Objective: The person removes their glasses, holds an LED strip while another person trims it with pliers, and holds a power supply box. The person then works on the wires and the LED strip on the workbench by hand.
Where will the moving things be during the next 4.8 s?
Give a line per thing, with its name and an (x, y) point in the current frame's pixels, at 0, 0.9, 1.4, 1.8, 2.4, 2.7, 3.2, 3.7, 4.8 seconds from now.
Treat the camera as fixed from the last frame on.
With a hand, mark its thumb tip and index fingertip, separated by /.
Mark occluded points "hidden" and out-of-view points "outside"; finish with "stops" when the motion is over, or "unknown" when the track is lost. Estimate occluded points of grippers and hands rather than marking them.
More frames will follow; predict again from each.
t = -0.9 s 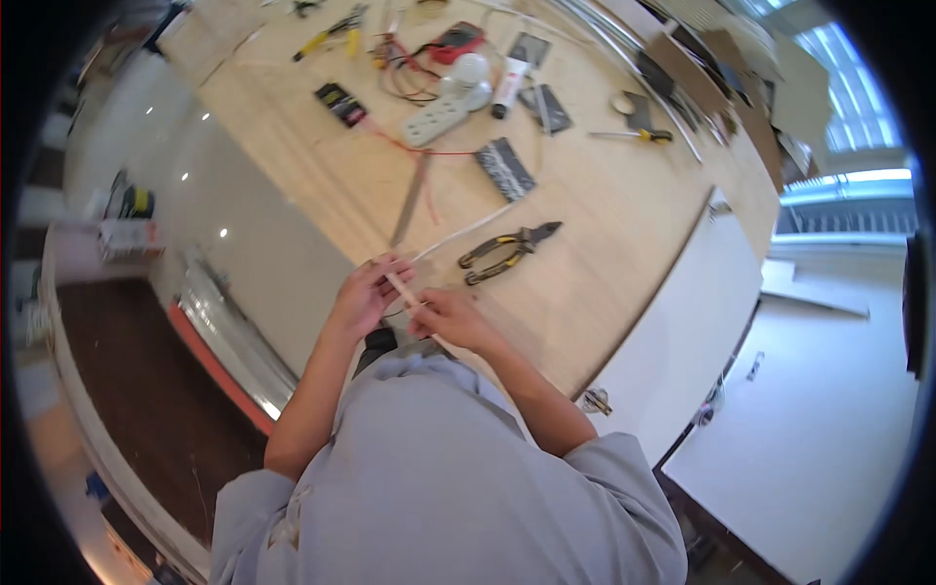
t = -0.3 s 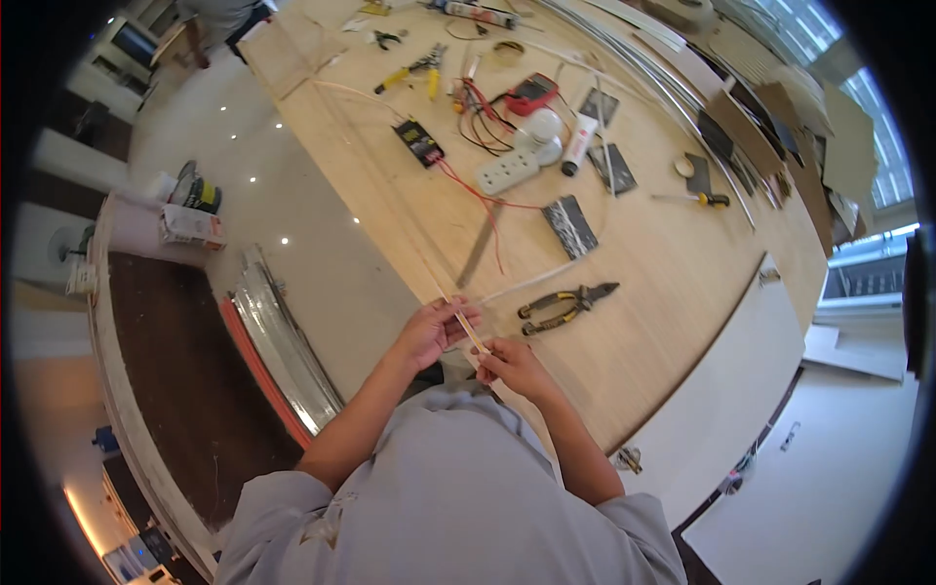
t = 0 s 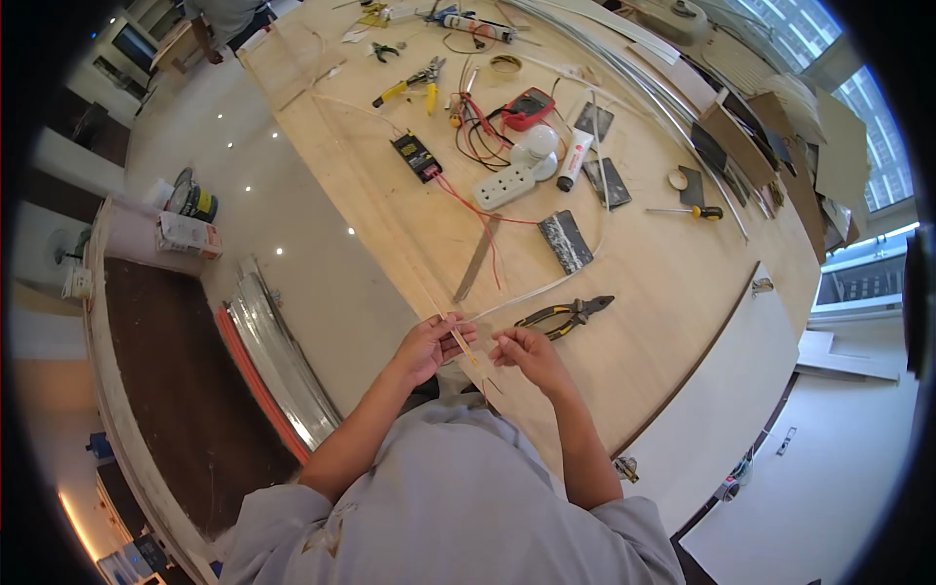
long thin LED strip: (427, 285) (414, 242) (422, 267) (423, 261) (431, 260) (431, 253) (421, 250) (427, 250) (410, 209)
dark grey rectangular block: (566, 241) (561, 235) (595, 244) (647, 289) (633, 311) stops
left hand: (451, 316)/(461, 317) (469, 332)/(471, 348) (468, 333)/(471, 348) (472, 330)/(473, 343) (476, 325)/(477, 341) (477, 327)/(480, 343) (480, 331)/(485, 344) (486, 330)/(489, 344) (487, 336)/(490, 346)
right hand: (503, 339)/(495, 340) (555, 265)/(578, 234) (595, 264)/(615, 243) (637, 310)/(658, 289) (562, 336)/(558, 334) (525, 379)/(526, 378) (544, 367)/(545, 362) (518, 395)/(520, 393) (516, 380)/(511, 375)

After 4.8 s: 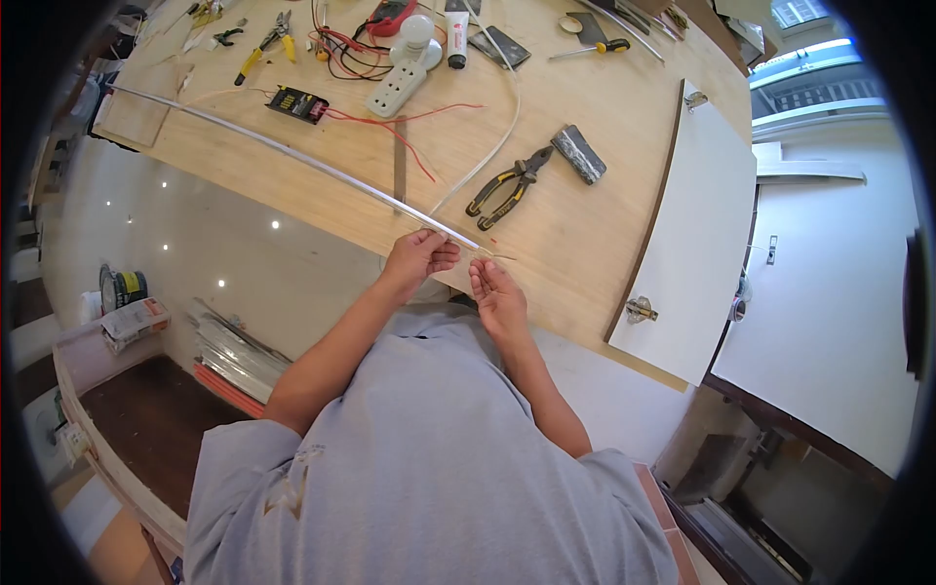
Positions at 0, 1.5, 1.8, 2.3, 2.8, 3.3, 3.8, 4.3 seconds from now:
long thin LED strip: (314, 162) (327, 172) (341, 178) (330, 176) (309, 150) stops
black power supply box with red wires: (297, 104) (297, 104) (297, 104) (297, 104) (297, 104) (295, 105) (298, 109) (229, 113)
left hand: (442, 232)/(450, 242) (449, 235)/(449, 249) (450, 236)/(451, 250) (451, 237)/(451, 253) (331, 178)/(334, 172) (343, 149)/(346, 144) (326, 151)/(327, 153) (248, 225)/(255, 218)
right hand: (493, 264)/(485, 261) (487, 272)/(496, 254) (484, 272)/(490, 253) (500, 272)/(505, 255) (419, 157)/(426, 155) (401, 124)/(410, 132) (429, 176)/(429, 166) (228, 222)/(229, 218)

